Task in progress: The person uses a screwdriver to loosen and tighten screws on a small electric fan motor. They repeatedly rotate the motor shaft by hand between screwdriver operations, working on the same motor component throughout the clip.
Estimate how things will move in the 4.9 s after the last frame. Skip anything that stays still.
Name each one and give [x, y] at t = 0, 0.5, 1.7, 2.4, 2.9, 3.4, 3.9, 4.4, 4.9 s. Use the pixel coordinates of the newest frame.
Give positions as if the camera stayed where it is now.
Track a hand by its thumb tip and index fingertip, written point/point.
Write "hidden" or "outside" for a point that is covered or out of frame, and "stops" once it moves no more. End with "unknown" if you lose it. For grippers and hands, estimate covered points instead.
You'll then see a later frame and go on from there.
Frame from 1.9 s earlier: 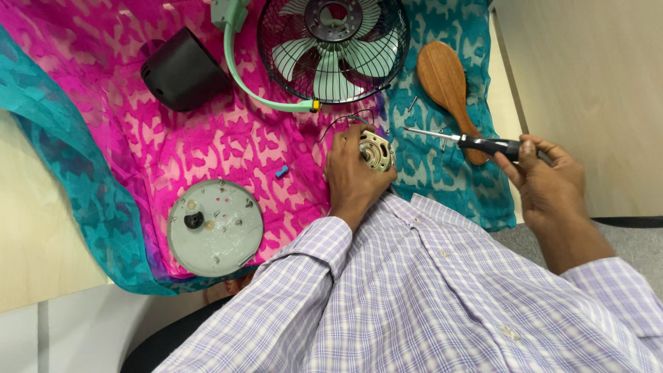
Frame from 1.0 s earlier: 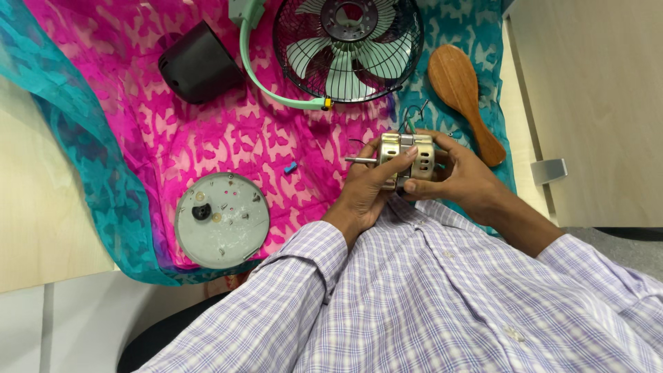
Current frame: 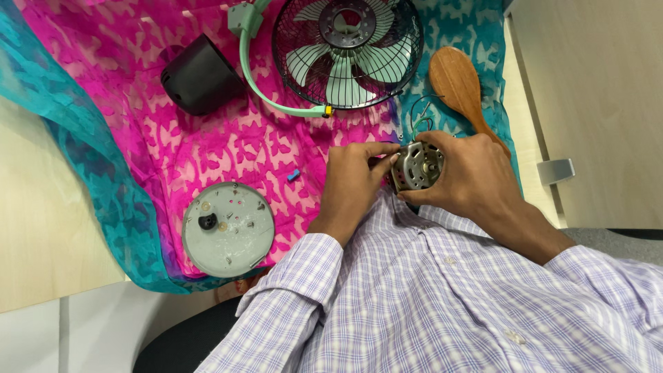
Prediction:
small metal fan motor: [418, 167] [410, 166] [405, 163] [417, 155] [401, 166] [399, 170] [399, 174] stops
left hand: [394, 156]/[396, 144] [383, 160]/[386, 150] [375, 186]/[383, 156] [374, 175]/[391, 140] [420, 200]/[380, 137] [404, 203]/[377, 145] [405, 202]/[379, 145] [407, 209]/[381, 150] [408, 203]/[377, 149]
right hand: [407, 197]/[423, 142] [407, 199]/[409, 139] [388, 194]/[395, 133] [393, 181]/[412, 131] [408, 166]/[409, 139] [420, 142]/[411, 136] [401, 145]/[393, 148] [403, 154]/[402, 127] [400, 152]/[395, 153]

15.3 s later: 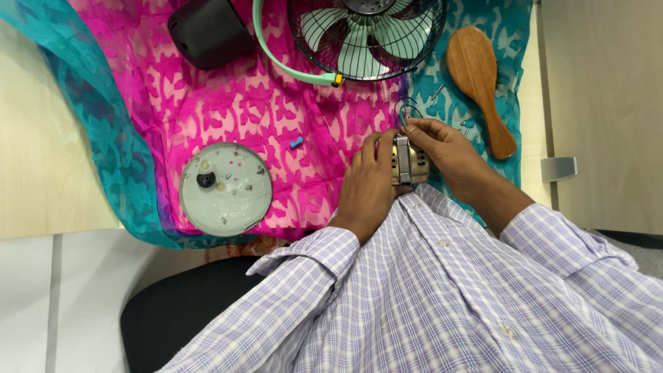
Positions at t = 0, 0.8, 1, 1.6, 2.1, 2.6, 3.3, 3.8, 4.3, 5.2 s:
small metal fan motor: [407, 160] [405, 157] [405, 160] [402, 147] [398, 141] stops
left hand: [408, 189]/[392, 129] [406, 186]/[389, 131] [404, 188]/[389, 130] [409, 175]/[384, 127] [396, 169]/[386, 115] stops
right hand: [411, 130]/[404, 126] [412, 133]/[405, 122] [413, 130]/[404, 122] [407, 122]/[397, 111] [406, 112]/[398, 108] [407, 113]/[402, 114] stops

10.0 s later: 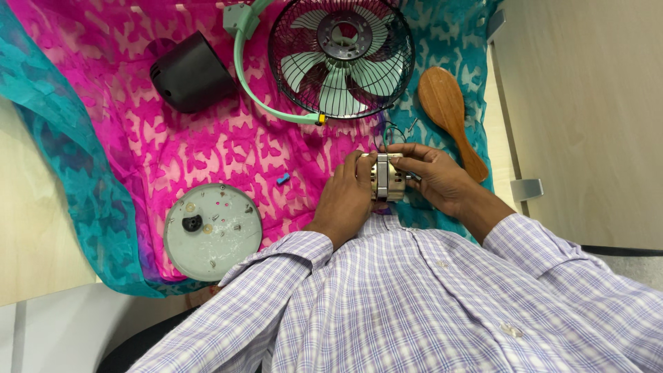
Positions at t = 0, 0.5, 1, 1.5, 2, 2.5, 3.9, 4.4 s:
black-handled screwdriver: hidden hidden hidden hidden hidden hidden [426, 190] [430, 175]
long silver screw: [394, 155] [396, 154] [395, 156] [394, 154] [406, 152] [418, 151] [443, 159] [440, 153]
left hand: [383, 203]/[370, 153] [382, 202]/[371, 152] [381, 205]/[370, 154] [382, 202]/[371, 151] [386, 204]/[373, 150] [394, 203]/[378, 155] [399, 188]/[386, 148] [378, 184]/[374, 156]
right hand: [395, 158]/[387, 152] [396, 158]/[388, 153] [394, 157]/[386, 152] [395, 157]/[387, 152] [392, 155]/[395, 157] [400, 150]/[403, 151] [444, 157]/[450, 146] [427, 182]/[436, 170]

